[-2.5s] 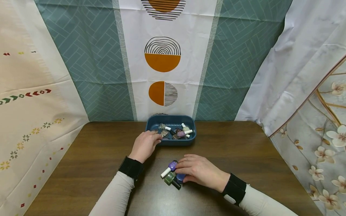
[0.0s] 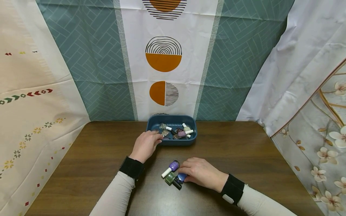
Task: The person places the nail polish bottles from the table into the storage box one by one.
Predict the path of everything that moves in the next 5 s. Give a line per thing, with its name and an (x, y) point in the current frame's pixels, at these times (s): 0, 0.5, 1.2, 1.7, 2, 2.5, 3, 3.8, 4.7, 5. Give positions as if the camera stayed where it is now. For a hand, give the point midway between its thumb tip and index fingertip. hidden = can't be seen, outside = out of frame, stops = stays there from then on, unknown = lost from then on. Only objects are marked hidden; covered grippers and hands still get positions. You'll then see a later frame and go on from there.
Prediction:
blue nail polish bottle with white cap: (182, 176) (183, 176) (184, 166) (182, 153) (182, 143) (181, 135) (180, 130) (178, 126) stops
right hand: (179, 178) (179, 177) (180, 168) (180, 155) (179, 144) (179, 136) (178, 131) (176, 127) stops

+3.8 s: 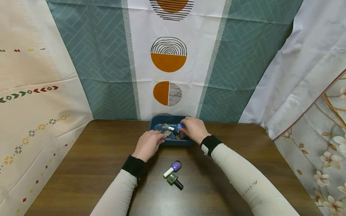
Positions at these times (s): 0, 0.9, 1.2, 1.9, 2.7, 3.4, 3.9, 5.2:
right hand: (179, 128) (178, 127) (179, 128) (181, 129) (181, 129) (182, 125) (180, 128) (176, 149)

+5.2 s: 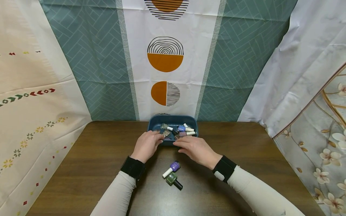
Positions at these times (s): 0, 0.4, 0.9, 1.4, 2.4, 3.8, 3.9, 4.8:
purple nail polish bottle with white cap: (171, 169) (171, 169) (171, 169) (171, 170) (171, 170) (173, 164) (173, 161) (178, 136)
right hand: (175, 149) (173, 157) (172, 165) (171, 168) (169, 169) (172, 164) (172, 162) (178, 138)

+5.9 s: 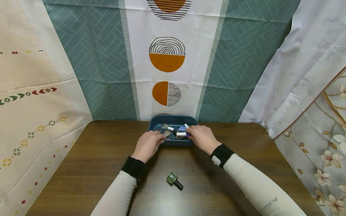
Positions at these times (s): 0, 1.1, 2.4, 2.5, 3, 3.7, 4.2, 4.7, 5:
right hand: (185, 136) (186, 138) (184, 137) (183, 137) (181, 138) (178, 150) (176, 162) (174, 174) (173, 180)

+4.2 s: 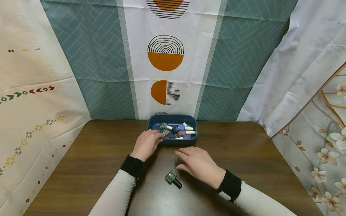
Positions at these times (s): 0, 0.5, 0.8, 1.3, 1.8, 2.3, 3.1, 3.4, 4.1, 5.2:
green nail polish bottle with black cap: (173, 179) (173, 179) (173, 179) (173, 179) (173, 180) (173, 179) (172, 179) (172, 180) (172, 181) (180, 147)
right hand: (174, 161) (173, 172) (172, 179) (175, 184) (176, 185) (177, 187) (178, 185) (178, 184) (178, 182) (186, 147)

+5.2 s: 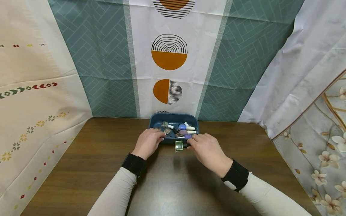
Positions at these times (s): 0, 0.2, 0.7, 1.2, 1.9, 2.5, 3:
green nail polish bottle with black cap: (182, 146) (182, 137) (180, 126) (177, 128) (172, 132) stops
right hand: (188, 146) (188, 138) (186, 127) (181, 127) (176, 132) stops

